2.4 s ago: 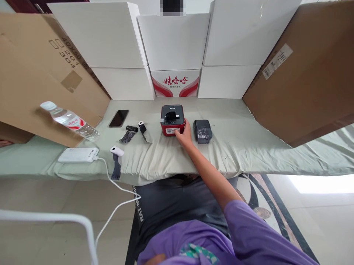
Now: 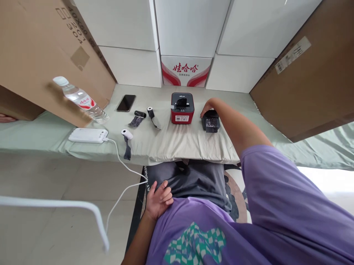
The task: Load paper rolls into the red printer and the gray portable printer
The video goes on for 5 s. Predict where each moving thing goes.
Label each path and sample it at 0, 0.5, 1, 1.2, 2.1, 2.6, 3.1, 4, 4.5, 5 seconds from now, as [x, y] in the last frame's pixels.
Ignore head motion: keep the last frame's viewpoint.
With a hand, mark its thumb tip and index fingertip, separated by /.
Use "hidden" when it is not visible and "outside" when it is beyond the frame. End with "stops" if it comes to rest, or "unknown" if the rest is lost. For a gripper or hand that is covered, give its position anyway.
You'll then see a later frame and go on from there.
black paper roll with printed tail: [140, 115] [140, 115] [140, 115] [140, 115] [140, 115] [140, 115] [139, 114] [205, 110] [215, 111] [210, 112]
paper roll with long black tail: hidden hidden hidden hidden hidden [152, 103] [142, 126] stops
left hand: [161, 181]/[164, 187] [159, 181]/[163, 187] [157, 182]/[161, 187] [155, 182]/[159, 186] [153, 183]/[158, 187] [154, 183]/[158, 187] [149, 185]/[153, 191] [153, 183]/[156, 188] stops

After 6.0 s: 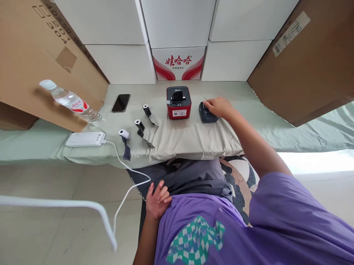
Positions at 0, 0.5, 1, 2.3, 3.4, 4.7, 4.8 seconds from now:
black paper roll with white end: hidden hidden hidden hidden [120, 107] [123, 117] [123, 117]
white paper roll with dark tail: [124, 135] [124, 135] [124, 135] [124, 135] [124, 135] [119, 136] [117, 125]
right hand: [204, 103]/[206, 108] [203, 105]/[204, 109] [165, 113]/[164, 104] [166, 99]/[168, 94] [122, 111]/[119, 109] [121, 136]/[117, 136] [121, 126]/[116, 123]

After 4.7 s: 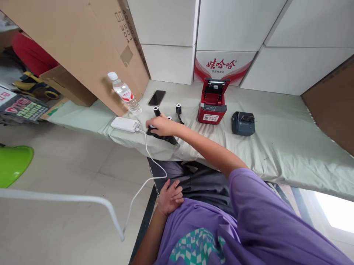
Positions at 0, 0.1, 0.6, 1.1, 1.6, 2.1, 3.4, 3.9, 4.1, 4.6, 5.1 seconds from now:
white paper roll with dark tail: [152, 129] [154, 119] [198, 86] [228, 71] [233, 72] [230, 76] [248, 74] [246, 82] [246, 82] [247, 76] [254, 77]
left hand: [171, 179]/[176, 184] [171, 179]/[176, 183] [174, 179]/[179, 183] [181, 179]/[188, 183] [187, 180]/[195, 186] [189, 180]/[197, 187] [190, 180]/[198, 186] [189, 180]/[198, 186] [189, 178]/[196, 184] [191, 180]/[199, 187] [190, 183]/[197, 189]
right hand: [154, 129]/[150, 128] [157, 121]/[153, 117] [199, 83]/[200, 81] [236, 63]/[219, 69] [224, 67]/[215, 75] [246, 67]/[228, 70] [258, 64]/[257, 64] [263, 59]/[251, 73] [263, 59]/[247, 77] [248, 70]/[249, 77] [260, 70]/[258, 70]

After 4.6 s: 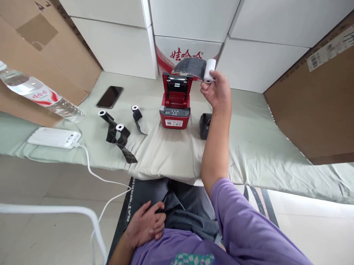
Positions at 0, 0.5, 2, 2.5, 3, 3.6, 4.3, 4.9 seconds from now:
white paper roll with dark tail: [210, 71] [216, 73] [194, 77] [196, 77] [200, 74] [195, 78] [179, 93] [177, 100]
left hand: [154, 201]/[162, 210] [151, 206]/[161, 212] [150, 205]/[159, 211] [147, 203]/[156, 208] [149, 201]/[157, 206] [149, 199]/[158, 204] [147, 201]/[155, 206] [146, 201]/[155, 206]
right hand: [209, 64]/[211, 72] [221, 64]/[220, 64] [194, 62]/[190, 70] [192, 70]/[183, 73] [204, 61]/[192, 69] [214, 48]/[190, 60] [172, 86]/[175, 81] [173, 99]/[174, 92]

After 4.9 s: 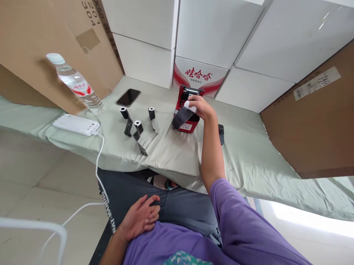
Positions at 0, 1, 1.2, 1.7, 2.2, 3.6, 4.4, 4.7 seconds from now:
left hand: [151, 195]/[158, 201] [149, 196]/[157, 202] [149, 196]/[157, 202] [150, 195]/[157, 202] [149, 195]/[157, 202] [150, 195]/[157, 201] [153, 196]/[161, 203] [163, 196]/[170, 204]
right hand: [187, 106]/[188, 101] [185, 109]/[182, 109] [186, 99]/[183, 102] [194, 91]/[190, 88] [190, 101]/[189, 89] [201, 100]/[191, 90] [191, 97]/[188, 93] [190, 93]/[189, 89]

